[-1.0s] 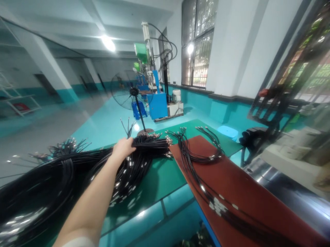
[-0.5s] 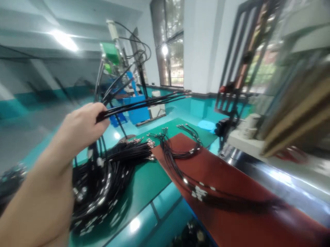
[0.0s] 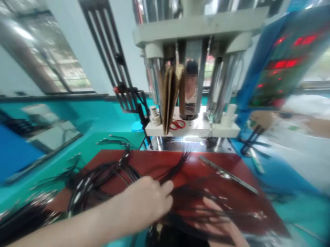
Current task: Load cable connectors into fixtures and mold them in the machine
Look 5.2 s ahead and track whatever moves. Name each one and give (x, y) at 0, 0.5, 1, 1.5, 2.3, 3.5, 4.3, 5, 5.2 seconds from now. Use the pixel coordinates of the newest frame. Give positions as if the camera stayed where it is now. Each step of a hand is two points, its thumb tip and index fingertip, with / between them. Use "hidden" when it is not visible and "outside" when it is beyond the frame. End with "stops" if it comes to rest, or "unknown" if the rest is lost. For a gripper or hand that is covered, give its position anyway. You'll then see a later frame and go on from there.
black cable bundle with metal connectors: (106, 172) (148, 163) (151, 160) (155, 160) (153, 160) (154, 161) (158, 161) stops
long metal fixture bar: (228, 175) (228, 175) (228, 175) (228, 175) (228, 175) (249, 180) (241, 174) (240, 173) (238, 175)
left hand: (161, 203)/(164, 208) (220, 218)/(224, 212) (230, 200)/(229, 203) (236, 197)/(237, 201) (236, 196)/(240, 192) (234, 189)/(231, 186) (241, 196)/(238, 203) (235, 186)/(232, 188) (238, 194)/(231, 194)
right hand: (221, 213)/(203, 202) (217, 196)/(208, 185) (243, 176)/(230, 171) (233, 171)/(222, 168) (230, 167)/(221, 167) (255, 193)/(250, 184) (250, 193)/(246, 183) stops

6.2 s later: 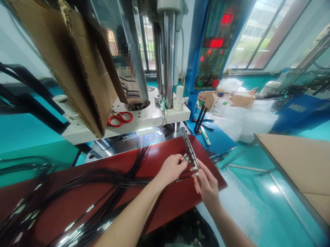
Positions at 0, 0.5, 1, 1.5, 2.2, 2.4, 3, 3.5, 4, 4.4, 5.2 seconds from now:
black cable bundle with metal connectors: (88, 177) (89, 178) (88, 179) (88, 179) (88, 178) (87, 179) (89, 177) (89, 177) (87, 178) (84, 178) (81, 179)
long metal fixture bar: (191, 153) (190, 154) (189, 152) (189, 153) (187, 154) (185, 154) (189, 152) (188, 153) (184, 153) (186, 154) (182, 156)
left hand: (186, 162)/(184, 167) (188, 163)/(185, 168) (187, 163)/(184, 168) (184, 156)/(185, 162) (187, 159)/(183, 162) (185, 159)/(182, 162) (181, 154)/(175, 155) (182, 155)/(180, 159) (180, 151)/(177, 157) (177, 149)/(177, 155) (177, 153)/(171, 156)
right hand: (200, 169)/(197, 160) (198, 171)/(196, 161) (198, 169)/(195, 160) (199, 169)/(195, 160) (197, 170)/(194, 161) (193, 172)/(192, 161) (199, 171)/(196, 162) (198, 172)/(195, 162) (194, 172)/(192, 162) (196, 171)/(194, 162) (192, 176)/(190, 164)

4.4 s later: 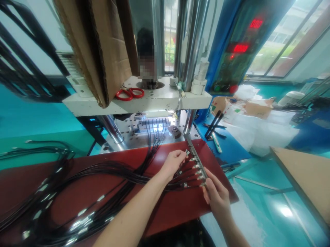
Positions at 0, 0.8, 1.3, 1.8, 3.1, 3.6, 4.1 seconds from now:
black cable bundle with metal connectors: (98, 168) (96, 169) (93, 171) (88, 171) (84, 172) stops
black cable bundle with white labels: (113, 202) (113, 202) (113, 202) (113, 202) (148, 158) (148, 157) (172, 165)
long metal fixture bar: (197, 159) (192, 161) (196, 159) (192, 161) hidden (198, 166) (198, 166)
left hand: (189, 153)/(187, 159) (188, 157)/(182, 160) (185, 151)/(181, 156) (182, 151)/(179, 157) (158, 144)/(154, 139) (156, 138)/(152, 137) (173, 139)/(183, 143)
right hand: (206, 179)/(204, 169) (201, 183)/(200, 170) (205, 179)/(202, 169) (200, 180)/(198, 169) unknown

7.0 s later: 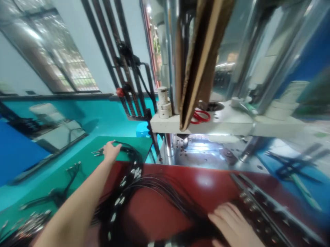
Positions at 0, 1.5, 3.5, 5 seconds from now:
black cable bundle with metal connectors: (152, 184) (161, 198) (155, 173) (150, 170)
black cable bundle with white labels: (121, 192) (132, 172) stops
long metal fixture bar: (258, 209) (258, 209) (202, 149) hidden
long metal fixture bar: (273, 204) (304, 230) (264, 193) (264, 193)
left hand: (122, 144)/(116, 143) (174, 222)/(183, 202) (194, 166)/(193, 167) (215, 150)/(216, 142)
right hand: (220, 230)/(211, 217) outside (215, 142)/(214, 140) (218, 147)/(215, 148)

